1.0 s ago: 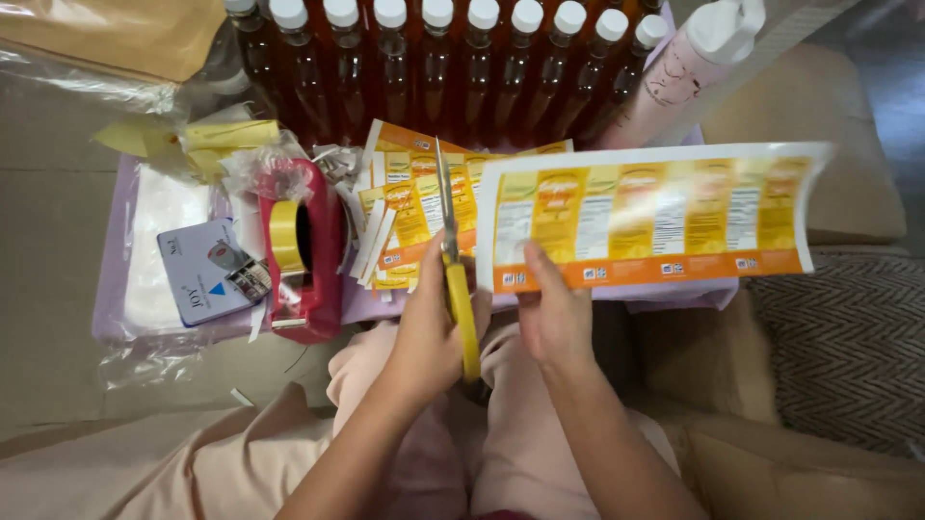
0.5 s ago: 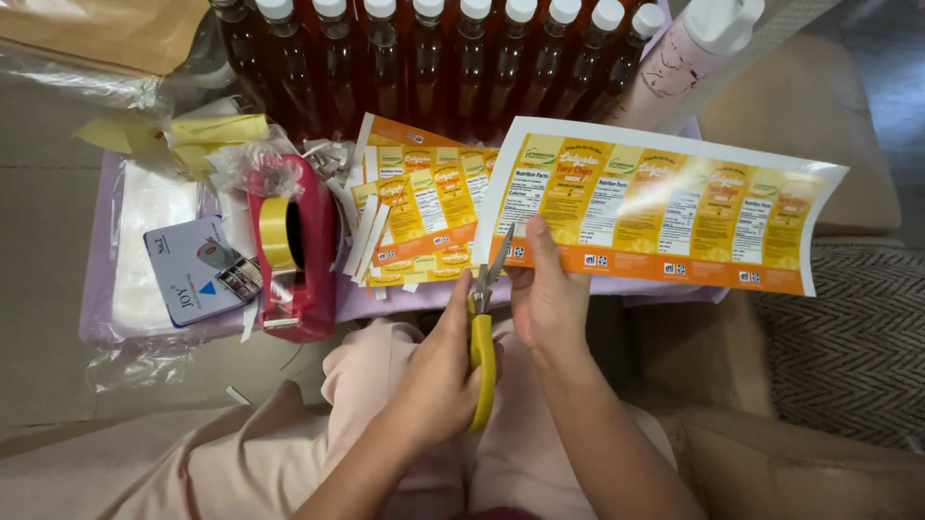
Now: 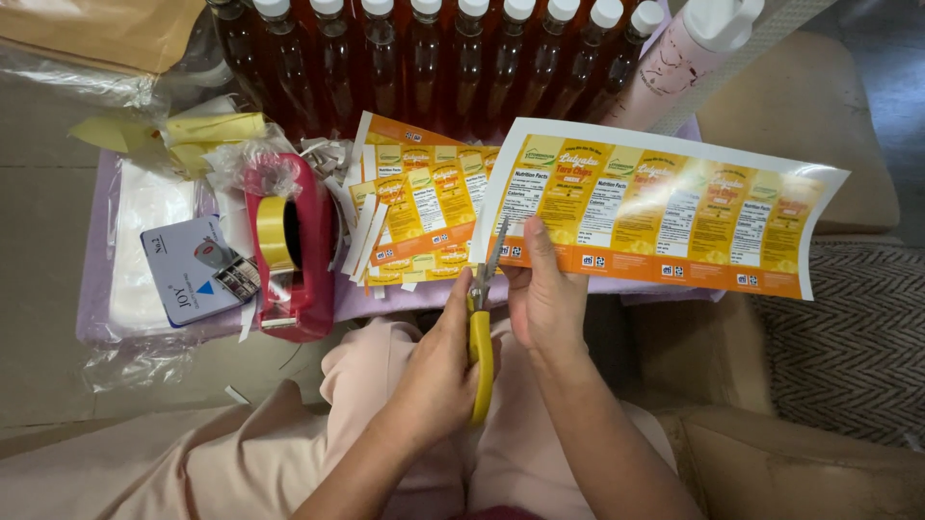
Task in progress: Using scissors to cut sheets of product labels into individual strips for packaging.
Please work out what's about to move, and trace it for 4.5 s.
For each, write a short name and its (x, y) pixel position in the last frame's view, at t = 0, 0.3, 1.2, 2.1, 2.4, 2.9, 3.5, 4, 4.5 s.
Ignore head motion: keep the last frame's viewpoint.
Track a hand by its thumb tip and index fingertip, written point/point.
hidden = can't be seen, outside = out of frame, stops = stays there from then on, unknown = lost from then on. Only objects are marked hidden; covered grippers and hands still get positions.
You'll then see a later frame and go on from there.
yellow-handled scissors: (478, 312) (477, 311) (476, 309) (474, 302) (474, 302) (472, 298) (471, 292) (468, 283) (467, 276)
long yellow and orange label sheet: (658, 209) (659, 211) (664, 211) (660, 218) (660, 220) (658, 228) (665, 230) stops
left hand: (495, 346)/(462, 269) (488, 346)/(461, 269) (492, 346)/(469, 276) (494, 338)/(477, 282) (496, 336)/(484, 296) (491, 324)/(479, 276) (488, 321)/(476, 281) (488, 313)/(466, 262) (481, 307)/(459, 257)
right hand: (530, 223)/(562, 188) (529, 223)/(564, 187) (527, 224)/(567, 188) (517, 232)/(547, 193) (513, 235)/(541, 203) (504, 240)/(533, 203) (502, 242)/(535, 207) (495, 247)/(525, 216) (490, 243)/(516, 214)

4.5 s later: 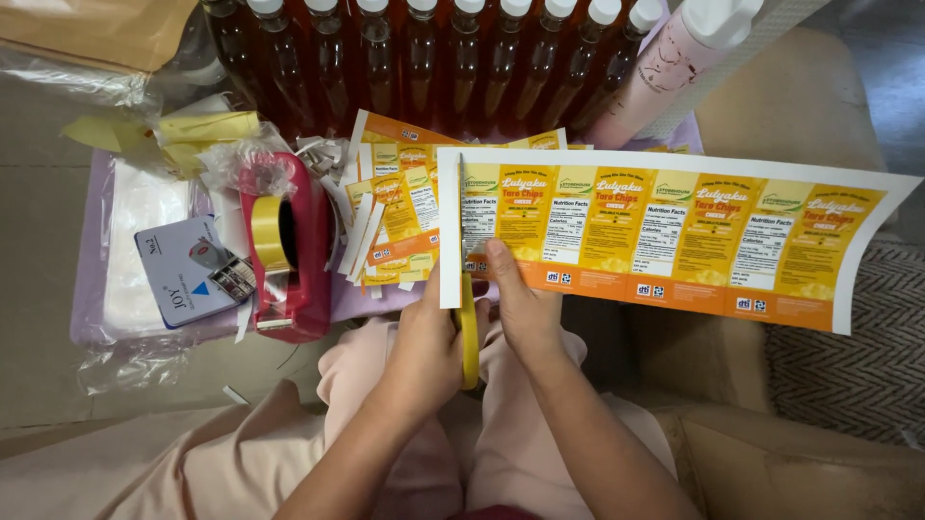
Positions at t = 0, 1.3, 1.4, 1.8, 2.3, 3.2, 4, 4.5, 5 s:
yellow-handled scissors: (465, 276) (378, 209) (383, 214) (425, 262) (446, 300) stops
long yellow and orange label sheet: (662, 234) (608, 115) (560, 91) (566, 86) (617, 77) (605, 81) (603, 80) (604, 81) (584, 86)
left hand: (479, 307)/(458, 257) (420, 244)/(376, 185) (428, 249)/(379, 189) (453, 303)/(417, 230) (452, 339)/(426, 265) (453, 339)/(427, 263) (448, 342)/(428, 265) (453, 338)/(436, 269) (450, 332)/(431, 256)
right hand: (488, 242)/(514, 213) (499, 261)/(505, 234) (520, 242)/(537, 204) (519, 215)/(628, 134) (543, 208)/(597, 150) (525, 219)/(575, 158) (530, 218)/(579, 159) (530, 220)/(578, 158) (514, 237)/(555, 175)

